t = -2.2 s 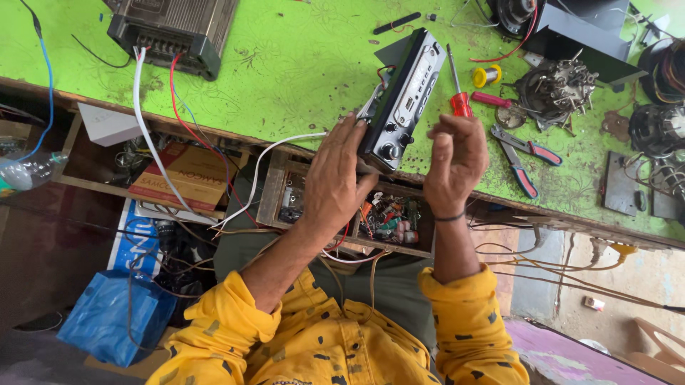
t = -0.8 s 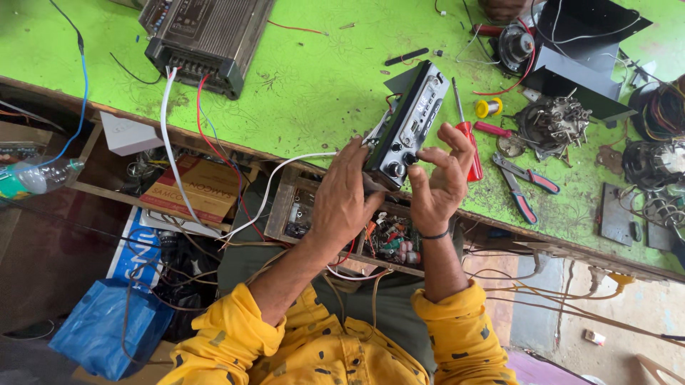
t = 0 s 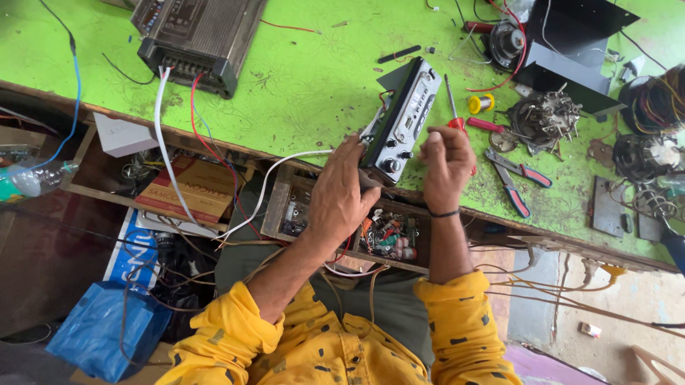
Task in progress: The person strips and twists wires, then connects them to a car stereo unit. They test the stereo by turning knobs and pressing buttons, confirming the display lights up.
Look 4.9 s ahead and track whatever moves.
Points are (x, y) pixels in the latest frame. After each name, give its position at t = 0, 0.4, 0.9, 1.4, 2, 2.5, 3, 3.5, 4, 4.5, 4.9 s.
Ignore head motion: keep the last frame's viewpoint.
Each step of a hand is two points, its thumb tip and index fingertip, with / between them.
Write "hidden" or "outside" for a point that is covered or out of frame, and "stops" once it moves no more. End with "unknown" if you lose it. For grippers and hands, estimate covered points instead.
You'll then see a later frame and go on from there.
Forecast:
black car stereo unit: (402, 120) (399, 120) (396, 118) (397, 118) (404, 117) (406, 136) (404, 130) (402, 130) (400, 128) (400, 122) (395, 117)
right hand: (438, 136)/(433, 133) (431, 136)/(428, 134) (431, 138)/(427, 136) (426, 139)/(423, 137) (433, 136)/(432, 135) (443, 134)/(440, 133) (441, 136)/(437, 135) (439, 136)/(436, 135) (438, 136)/(435, 136) (448, 129)/(446, 121) (429, 81)/(414, 51)

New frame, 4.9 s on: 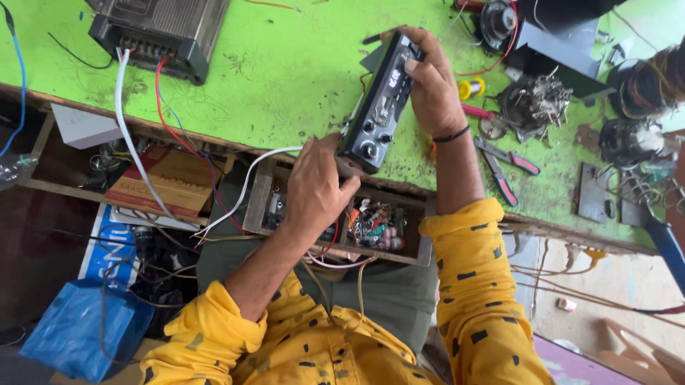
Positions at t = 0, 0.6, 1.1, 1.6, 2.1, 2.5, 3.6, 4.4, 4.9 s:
left hand: (357, 176)/(337, 137) (353, 179)/(333, 144) (351, 182)/(330, 142) (349, 179)/(328, 140) (349, 180)/(327, 141) (348, 179)/(329, 142) (372, 162)/(360, 146) stops
right hand: (417, 64)/(401, 31) (409, 64)/(394, 34) (404, 67)/(390, 36) stops

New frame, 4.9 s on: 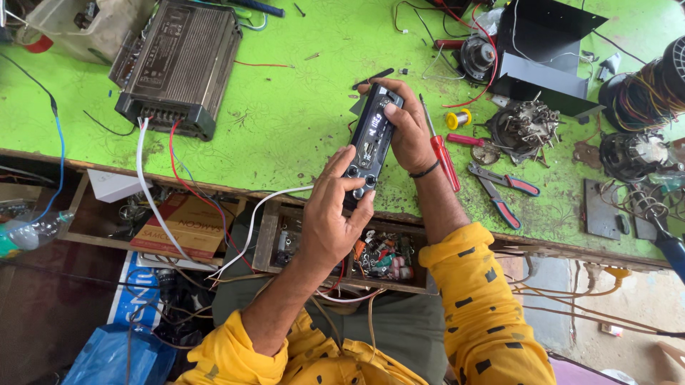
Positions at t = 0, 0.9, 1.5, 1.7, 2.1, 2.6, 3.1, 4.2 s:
right hand: (389, 107)/(375, 81) (397, 104)/(379, 80) (403, 100)/(380, 80) stops

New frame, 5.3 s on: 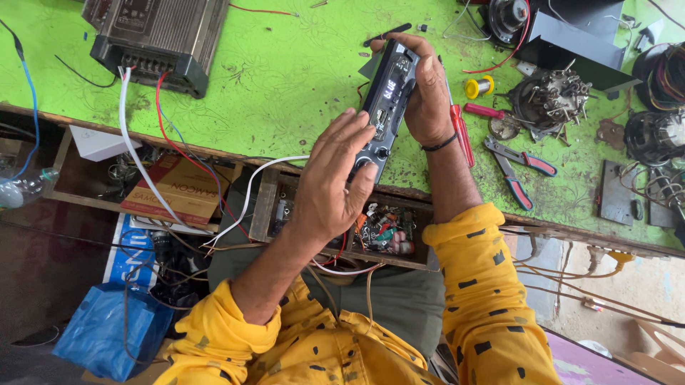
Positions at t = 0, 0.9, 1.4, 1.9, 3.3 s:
black car stereo unit: (386, 107) (377, 110) (379, 111) (378, 110) (372, 111)
left hand: (373, 165)/(370, 130) (360, 146)/(357, 137) (358, 146)/(366, 135) (356, 147)/(361, 137) (289, 98)/(282, 78)

